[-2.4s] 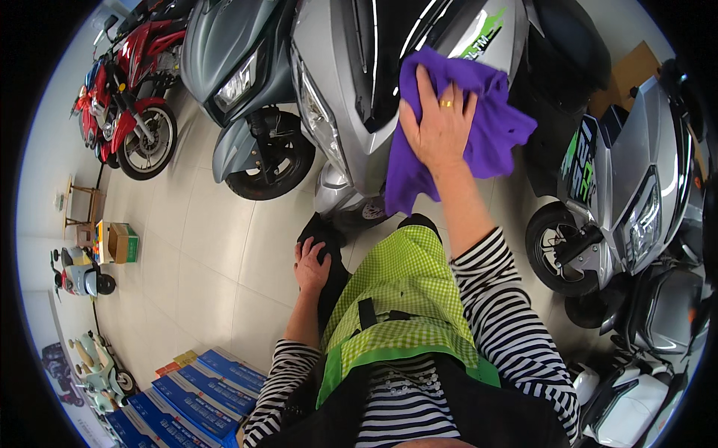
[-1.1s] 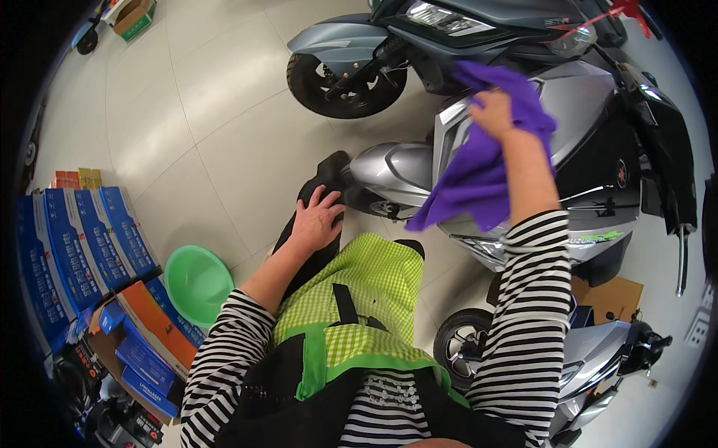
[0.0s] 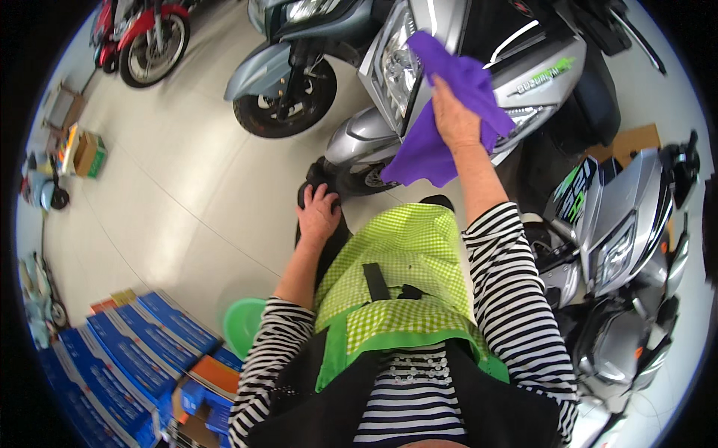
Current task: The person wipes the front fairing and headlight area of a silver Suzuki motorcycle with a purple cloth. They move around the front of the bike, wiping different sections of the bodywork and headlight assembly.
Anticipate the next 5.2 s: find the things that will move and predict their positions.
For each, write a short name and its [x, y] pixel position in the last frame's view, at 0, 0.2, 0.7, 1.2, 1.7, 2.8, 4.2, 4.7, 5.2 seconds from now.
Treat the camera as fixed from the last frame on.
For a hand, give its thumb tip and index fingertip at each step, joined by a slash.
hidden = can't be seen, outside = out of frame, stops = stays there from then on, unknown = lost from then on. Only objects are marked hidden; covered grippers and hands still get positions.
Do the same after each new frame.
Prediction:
purple cloth: [449, 112] [420, 141] [380, 197] [491, 24] [452, 78] [523, 63] [496, 86] [466, 126] [494, 124]
left hand: [337, 211]/[335, 197] [344, 213]/[339, 196] [370, 198]/[375, 189] [502, 32]/[498, 7] [457, 141]/[480, 130] [522, 114]/[525, 102] [485, 124]/[485, 114] [459, 145]/[461, 136] [483, 154]/[493, 143]
right hand: [433, 91]/[434, 76] [393, 145]/[390, 139] [397, 196]/[397, 172] [434, 282]/[448, 267] [437, 271]/[445, 259] [444, 263]/[450, 253] stops

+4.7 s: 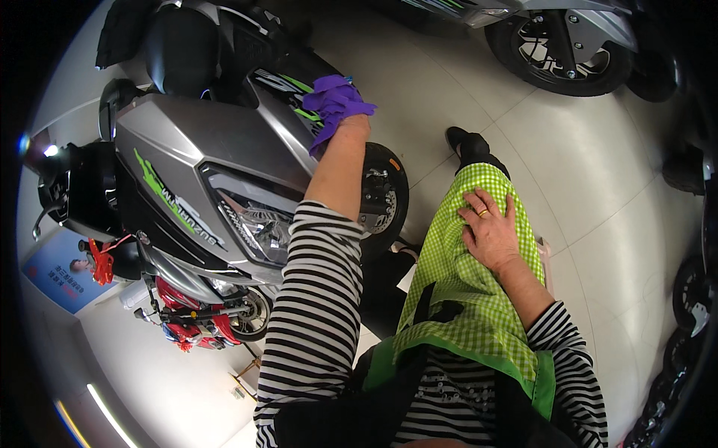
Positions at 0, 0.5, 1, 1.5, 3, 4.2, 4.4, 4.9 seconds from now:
purple cloth: [334, 104] [303, 123] [315, 213] [210, 270] [454, 253] [211, 238] [185, 231] [128, 192]
left hand: [359, 116]/[348, 108] [346, 136]/[333, 115] [355, 204]/[342, 194] [203, 246]/[181, 248] [457, 268]/[445, 244] [381, 275]/[369, 272] [381, 272]/[371, 267] [382, 268]/[373, 265]
right hand: [468, 230]/[463, 212] [468, 228]/[463, 211] [469, 225]/[464, 207] [470, 221]/[465, 203] [438, 233]/[437, 231] [261, 259]/[241, 258] [233, 250]/[217, 249] [163, 225]/[153, 208]

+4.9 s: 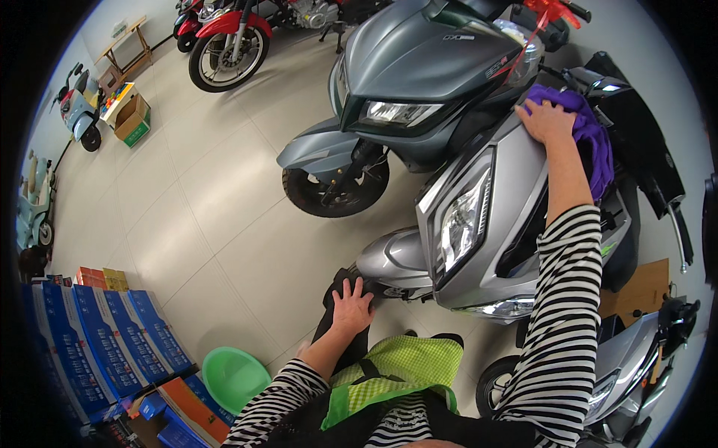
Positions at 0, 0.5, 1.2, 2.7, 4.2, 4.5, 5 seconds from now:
purple cloth: [581, 132] [529, 122] [449, 236] [472, 281] [596, 249] [573, 270] [484, 289]
right hand: [518, 111]/[529, 102] [470, 141]/[483, 139] [434, 255]/[434, 238] [438, 290]/[437, 268] [596, 204]/[611, 195] [559, 243]/[582, 233] [463, 282]/[465, 266]

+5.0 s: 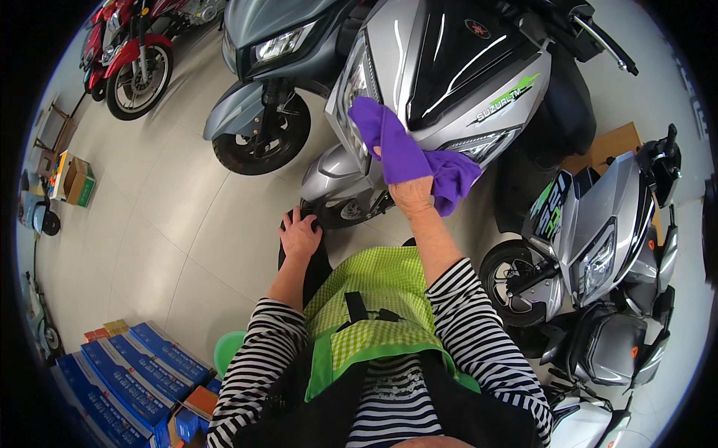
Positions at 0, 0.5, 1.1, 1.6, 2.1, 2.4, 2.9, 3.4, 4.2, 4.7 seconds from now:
purple cloth: [413, 157] [359, 203] [362, 236] [417, 95] [508, 50] [510, 102] [416, 143] [502, 64] [530, 74] [486, 129]
left hand: [318, 231]/[313, 218] [332, 220]/[342, 202] [360, 212]/[365, 203] [441, 109]/[429, 89] [535, 66]/[520, 43] [531, 129]/[521, 97] [414, 190]/[435, 166] [523, 85]/[504, 64] [548, 96]/[542, 74] [492, 173]/[506, 154]
right hand: [388, 157]/[382, 141] [417, 181]/[393, 165] [423, 265]/[430, 243] [410, 279]/[419, 269] [419, 273]/[424, 268] [422, 275]/[426, 269] [421, 276]/[426, 270] [418, 275]/[423, 269] [419, 272]/[422, 266] [425, 275]/[428, 269]

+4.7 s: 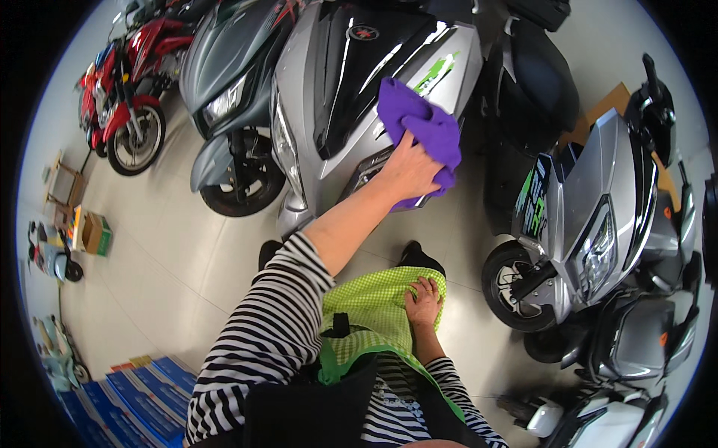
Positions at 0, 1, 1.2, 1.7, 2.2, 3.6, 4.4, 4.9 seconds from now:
purple cloth: [422, 132] [305, 50] [280, 114] [325, 190] [330, 172] [354, 298] [408, 149] [302, 128]
left hand: [441, 178]/[451, 154] [295, 37]/[307, 42] [276, 99]/[278, 89] [343, 198]/[336, 179] [353, 192]/[345, 163] [357, 288]/[350, 285] [304, 273]/[301, 255] [299, 265]/[294, 249]
right hand: [406, 294]/[411, 287] [416, 297]/[421, 290] [418, 298]/[422, 290] [417, 296]/[421, 289] [413, 295]/[417, 288] [360, 305]/[360, 300] [380, 190]/[403, 162] [308, 146]/[308, 118]

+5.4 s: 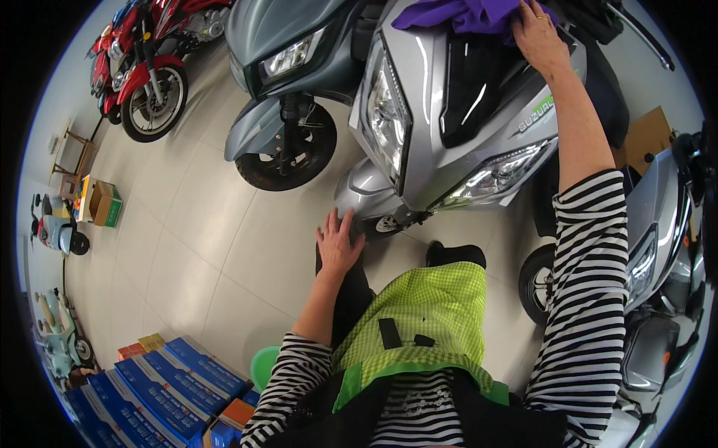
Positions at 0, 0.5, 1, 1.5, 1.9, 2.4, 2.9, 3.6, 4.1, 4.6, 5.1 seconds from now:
purple cloth: [473, 13] [489, 113] [493, 114] [539, 53] [536, 98] [443, 195] [441, 61] outside [369, 62] [394, 148] [434, 37]
left hand: [364, 237]/[351, 208] [496, 155]/[536, 128] [493, 147]/[520, 117] [570, 82]/[589, 57] [544, 132]/[578, 114] [433, 206]/[457, 194] [433, 79]/[435, 34] outside [373, 26]/[353, 28] [417, 162]/[390, 142] [468, 50]/[456, 26]
right hand: [516, 23]/[522, 3] [493, 140]/[516, 105] [492, 151]/[509, 114] [568, 74]/[568, 59] [550, 125]/[558, 110] [437, 225]/[452, 196] [465, 301]/[476, 276] [457, 307]/[459, 293] [463, 305]/[464, 291] stops

